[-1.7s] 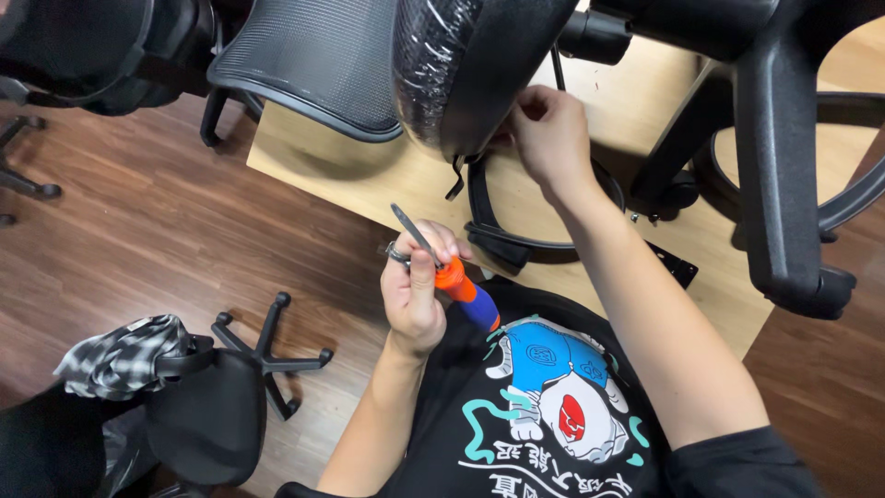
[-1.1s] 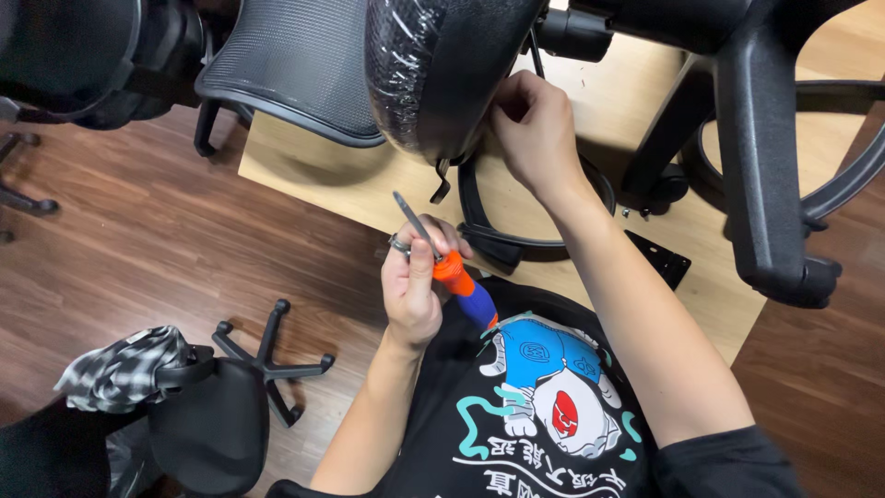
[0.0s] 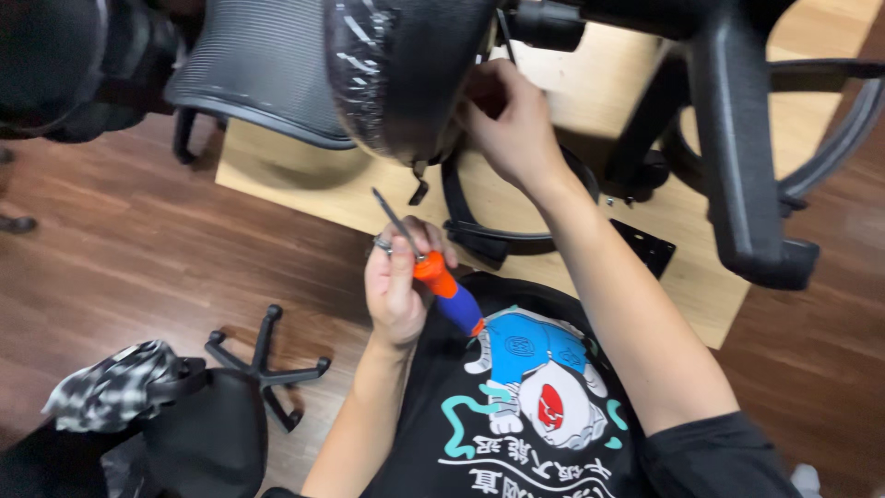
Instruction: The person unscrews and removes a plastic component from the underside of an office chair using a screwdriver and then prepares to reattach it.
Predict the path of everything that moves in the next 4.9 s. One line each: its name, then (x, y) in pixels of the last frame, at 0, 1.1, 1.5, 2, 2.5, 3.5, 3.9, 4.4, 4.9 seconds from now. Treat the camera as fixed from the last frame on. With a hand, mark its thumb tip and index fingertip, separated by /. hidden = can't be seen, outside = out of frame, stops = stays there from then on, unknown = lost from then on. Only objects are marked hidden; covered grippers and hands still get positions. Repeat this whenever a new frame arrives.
orange and blue screwdriver: (431, 270) (514, 240) (525, 204) (486, 258) (538, 210) (518, 194) (529, 191) (526, 192) (519, 197)
black bolt: hidden hidden (569, 232) (525, 286) (580, 249) (559, 222) (574, 221) hidden hidden
left hand: (402, 240)/(424, 251) (500, 210)/(506, 217) (384, 197)/(375, 189) (379, 199)/(404, 194) (414, 208)/(419, 201) (406, 162)/(408, 176) (408, 165)/(409, 175) (406, 167)/(407, 176) (447, 219)/(422, 217)
right hand: (461, 106)/(465, 88) (512, 286)/(536, 277) (529, 227)/(565, 241) (486, 280)/(515, 295) (540, 235)/(577, 261) (519, 214)/(556, 221) (527, 211)/(579, 229) (526, 207)/(574, 222) (511, 215)/(551, 223)

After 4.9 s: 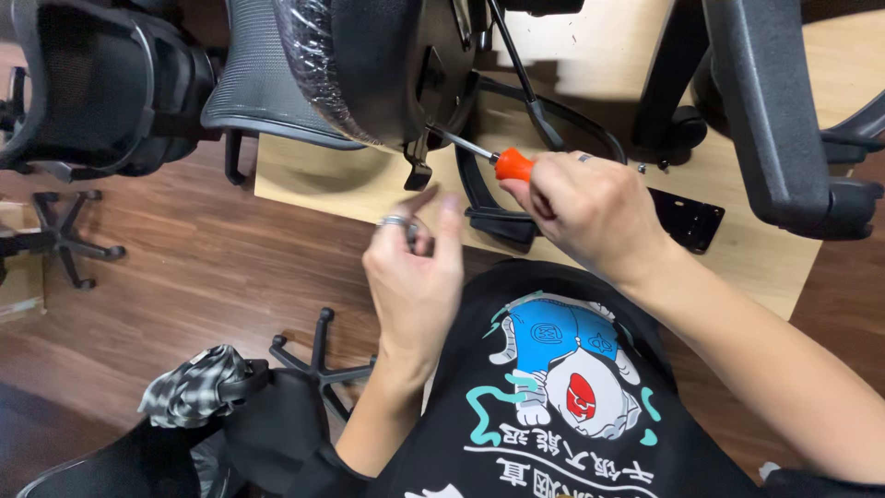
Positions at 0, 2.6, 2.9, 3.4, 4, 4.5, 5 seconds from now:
orange and blue screwdriver: (513, 165) (520, 150) (520, 143) (510, 166) (530, 150) (523, 135) (517, 147)
black bolt: hidden hidden hidden hidden (628, 125) (606, 111) (583, 160)
right hand: (509, 184)/(550, 187) (534, 184)/(559, 153) (550, 144)/(563, 140) (517, 196)/(536, 181) (560, 160)/(610, 140) (548, 132)/(607, 132) (529, 174)/(584, 165)

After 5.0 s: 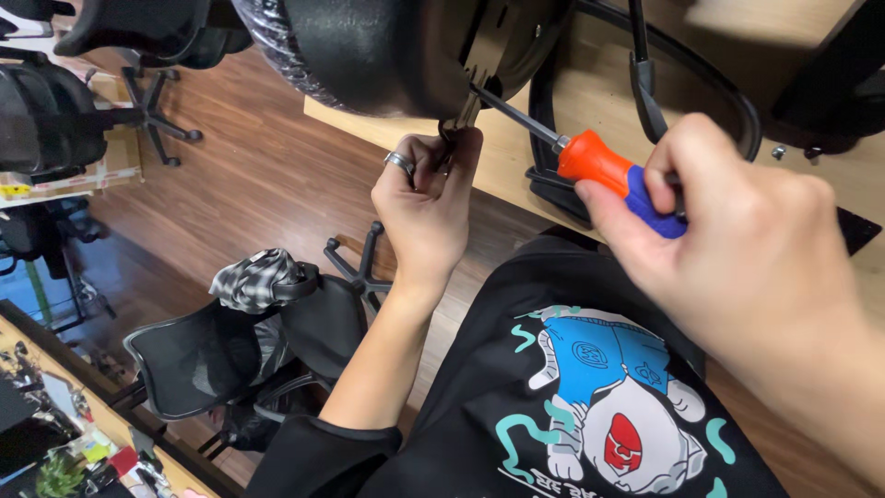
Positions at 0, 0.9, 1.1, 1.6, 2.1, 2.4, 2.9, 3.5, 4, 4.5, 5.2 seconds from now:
orange and blue screwdriver: (585, 158) (583, 160) (583, 151) (578, 159) (572, 160) (579, 170) (569, 169) (581, 166) (579, 156) (568, 152) (617, 171)
bent black metal bracket: (455, 127) (452, 150) (452, 150) (452, 150) (452, 150) (452, 150) (452, 150) (452, 150) (452, 150) (452, 150) (444, 140)
black bolt: (676, 191) hidden hidden hidden (681, 169) (685, 174) (708, 172) (707, 166) hidden hidden hidden
left hand: (469, 137)/(442, 177) (505, 198)/(510, 173) (544, 111)/(583, 131) (580, 89)/(549, 144) (536, 67)/(535, 150) (505, 68)/(515, 135) (494, 70)/(500, 134) (408, 292)/(411, 280) unknown
right hand: (596, 195)/(676, 200) (599, 196)/(665, 195) (591, 193)/(657, 188) (610, 186)/(652, 207) (581, 199)/(668, 183) (590, 203)/(676, 172) (621, 182)/(685, 175) (618, 145)/(693, 186) (557, 196)/(584, 159) (602, 145)/(631, 83) (570, 164)/(639, 149)

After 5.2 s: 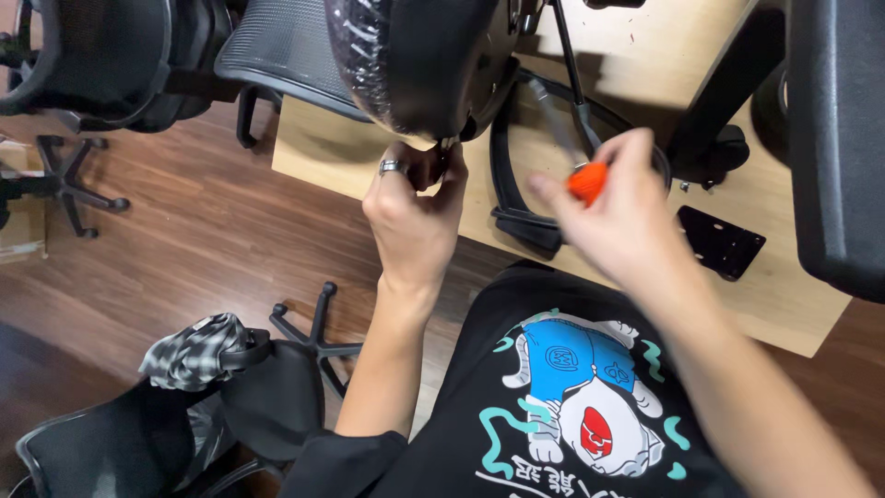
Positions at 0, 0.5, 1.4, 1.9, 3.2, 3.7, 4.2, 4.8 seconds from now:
orange and blue screwdriver: (586, 181) (553, 184) (563, 158) (563, 161) (552, 156) (549, 157) (550, 152) (556, 158)
black bolt: hidden (574, 169) (579, 152) (576, 153) hidden (654, 175) (660, 180) (649, 211)
left hand: (456, 146)/(431, 165) (458, 141)/(431, 171) (460, 145)/(438, 158) (465, 145)/(440, 159) (481, 138)/(492, 146) (485, 125)/(497, 119) (475, 120)/(489, 102) (428, 193)/(454, 182)
right hand: (549, 176)/(602, 164) (530, 170)/(572, 163) (535, 153)/(578, 149) (533, 155)/(576, 149) (564, 201)/(611, 193) (583, 176)/(640, 183) (584, 187)/(648, 185) (576, 201)/(640, 217)

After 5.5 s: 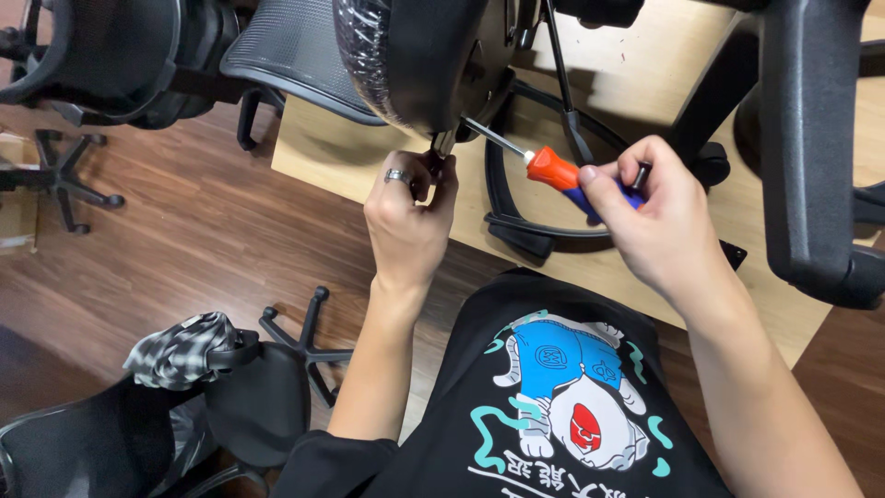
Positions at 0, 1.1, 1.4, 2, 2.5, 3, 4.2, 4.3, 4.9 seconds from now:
orange and blue screwdriver: (548, 167) (544, 166) (543, 161) (567, 185) hidden hidden (570, 229) (538, 197) (509, 189)
bent black metal bracket: (440, 149) (438, 148) (436, 150) (429, 144) (418, 152) (401, 158) stops
black bolt: (642, 176) (595, 177) (576, 175) hidden hidden hidden hidden hidden (538, 182)
left hand: (452, 160)/(428, 180) (448, 157)/(429, 162) (450, 143)/(423, 142) (444, 126)/(418, 128) (432, 132)/(406, 139) (417, 134)/(391, 157) (419, 137)/(394, 151) (420, 132)/(393, 161) (421, 134)/(392, 165)
right hand: (590, 174)/(626, 187) (544, 187)/(591, 180) (551, 177)/(576, 173) (560, 205)/(597, 187) (584, 292)/(616, 274) (597, 312)/(629, 299) (558, 240)/(588, 231) (519, 199)/(554, 194) (494, 197)/(535, 186)

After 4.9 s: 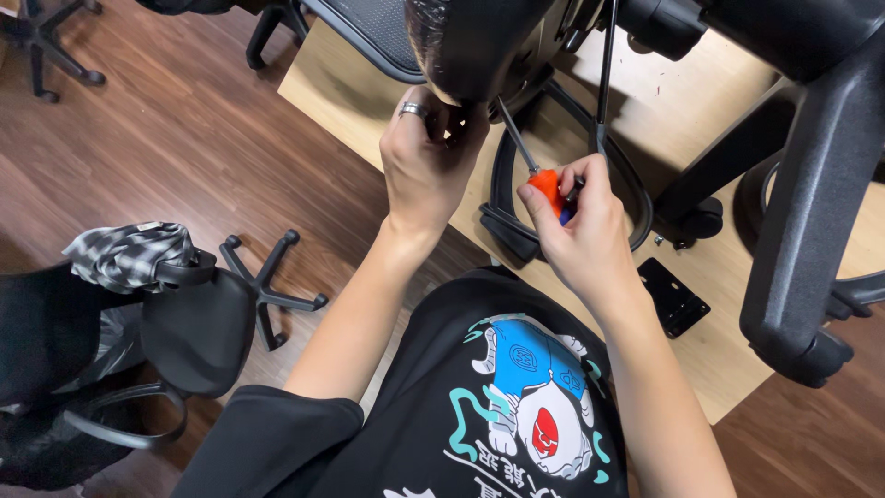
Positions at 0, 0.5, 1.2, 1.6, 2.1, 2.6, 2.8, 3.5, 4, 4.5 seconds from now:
orange and blue screwdriver: (545, 187) (557, 175) (558, 174) (570, 157) (549, 167) (550, 166) (558, 167) (559, 180) (554, 176) (559, 183)
bent black metal bracket: (458, 122) (458, 122) (460, 123) (455, 124) (442, 143) stops
black bolt: (575, 188) (584, 181) (587, 181) hidden hidden hidden hidden (605, 270) (632, 256) (650, 246)
left hand: (482, 103)/(444, 124) (483, 104)/(451, 116) (489, 106)/(455, 110) (492, 108)/(462, 92) (489, 148)/(432, 151) (528, 137)/(495, 167) (523, 137)/(485, 169) (451, 165)/(411, 188) (512, 129)/(510, 127) (481, 189)/(460, 227)
right hand: (527, 190)/(571, 191) (534, 185)/(581, 182) (535, 183)/(583, 181) (562, 172)/(592, 164) (556, 179)/(563, 165) (552, 174)/(558, 166) (551, 196)/(597, 186) (587, 224)/(601, 258) (569, 224)/(611, 250) (573, 226)/(627, 244)

